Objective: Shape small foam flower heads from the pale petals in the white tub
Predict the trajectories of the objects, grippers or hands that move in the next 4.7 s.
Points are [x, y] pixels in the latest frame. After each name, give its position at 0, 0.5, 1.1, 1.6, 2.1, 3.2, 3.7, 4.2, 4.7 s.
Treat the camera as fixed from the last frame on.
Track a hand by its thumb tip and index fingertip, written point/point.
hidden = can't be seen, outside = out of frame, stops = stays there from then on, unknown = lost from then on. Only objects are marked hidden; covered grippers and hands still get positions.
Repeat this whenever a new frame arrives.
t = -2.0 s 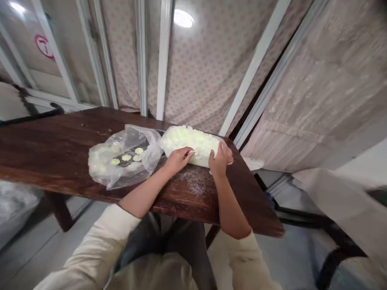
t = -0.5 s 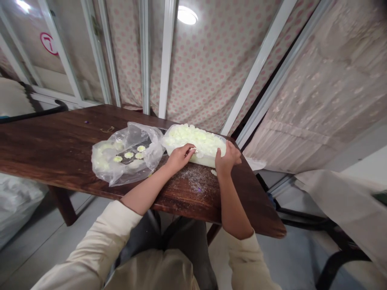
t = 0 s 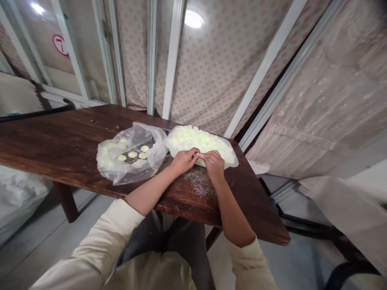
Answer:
right hand: [202, 155]/[200, 158] [218, 151]/[225, 141] [209, 153]/[210, 158] [202, 156]/[199, 153] [207, 156]/[208, 145] [204, 157]/[202, 149] [210, 157]/[210, 146] [202, 156]/[204, 159] [202, 157]/[201, 147]

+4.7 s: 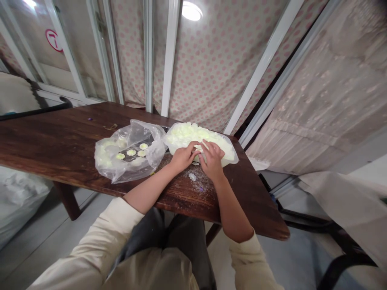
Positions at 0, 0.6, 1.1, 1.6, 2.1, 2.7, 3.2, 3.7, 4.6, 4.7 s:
small stack of pale foam petals: [198, 148] [199, 151] [198, 151] [200, 152] [198, 151] [198, 151] [200, 153] [204, 153] hidden hidden
left hand: [199, 151]/[198, 143] [201, 153]/[200, 151] [200, 153]/[200, 152] [200, 151]/[198, 151] [200, 151]/[198, 151] [199, 151]/[196, 152] [201, 154]/[201, 154] [203, 158]/[205, 158] [197, 150]/[199, 149] [199, 152]/[201, 151]
right hand: [202, 154]/[200, 144] [203, 151]/[204, 155] [210, 151]/[212, 140] [201, 153]/[205, 156] [205, 154]/[206, 142] [204, 151]/[209, 156] [216, 147]/[215, 149] [207, 150]/[207, 155] [204, 154]/[204, 142] [203, 153]/[198, 148]

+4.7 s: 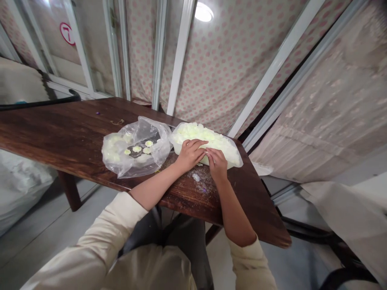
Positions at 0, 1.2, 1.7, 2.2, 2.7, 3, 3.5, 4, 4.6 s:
right hand: [208, 155]/[204, 149] [216, 152]/[214, 149] [210, 154]/[208, 156] [213, 152]/[216, 163] [217, 153]/[216, 145] [208, 154]/[206, 156] [211, 153]/[215, 158] [213, 155]/[212, 146] [209, 155]/[211, 159]

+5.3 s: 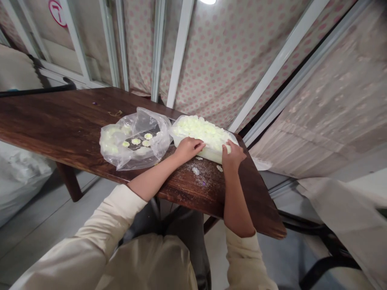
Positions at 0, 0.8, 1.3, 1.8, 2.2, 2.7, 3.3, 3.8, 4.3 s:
left hand: [205, 145]/[203, 149] [205, 149]/[202, 152] [206, 149]/[205, 149] [206, 148]/[204, 149] [205, 146]/[204, 147] [205, 148]/[203, 150] [201, 141]/[196, 146] [187, 134]/[185, 133] [191, 131]/[186, 133]
right hand: [225, 145]/[227, 141] [209, 149]/[215, 154] [209, 150]/[208, 143] [210, 147]/[213, 152] [221, 146]/[226, 135] [208, 148]/[211, 154] [234, 143]/[232, 148] [248, 145]/[248, 141] [224, 144]/[240, 141]

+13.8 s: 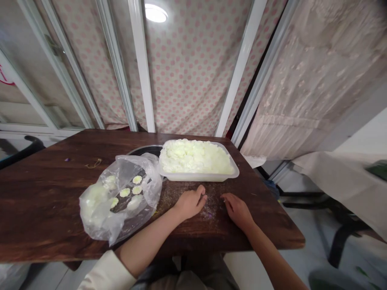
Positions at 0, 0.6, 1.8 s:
left hand: [204, 197]/[203, 195] [198, 188]/[195, 189] [190, 192]/[187, 197]
right hand: [228, 200]/[221, 198] [244, 191]/[240, 189] [239, 194]/[237, 196]

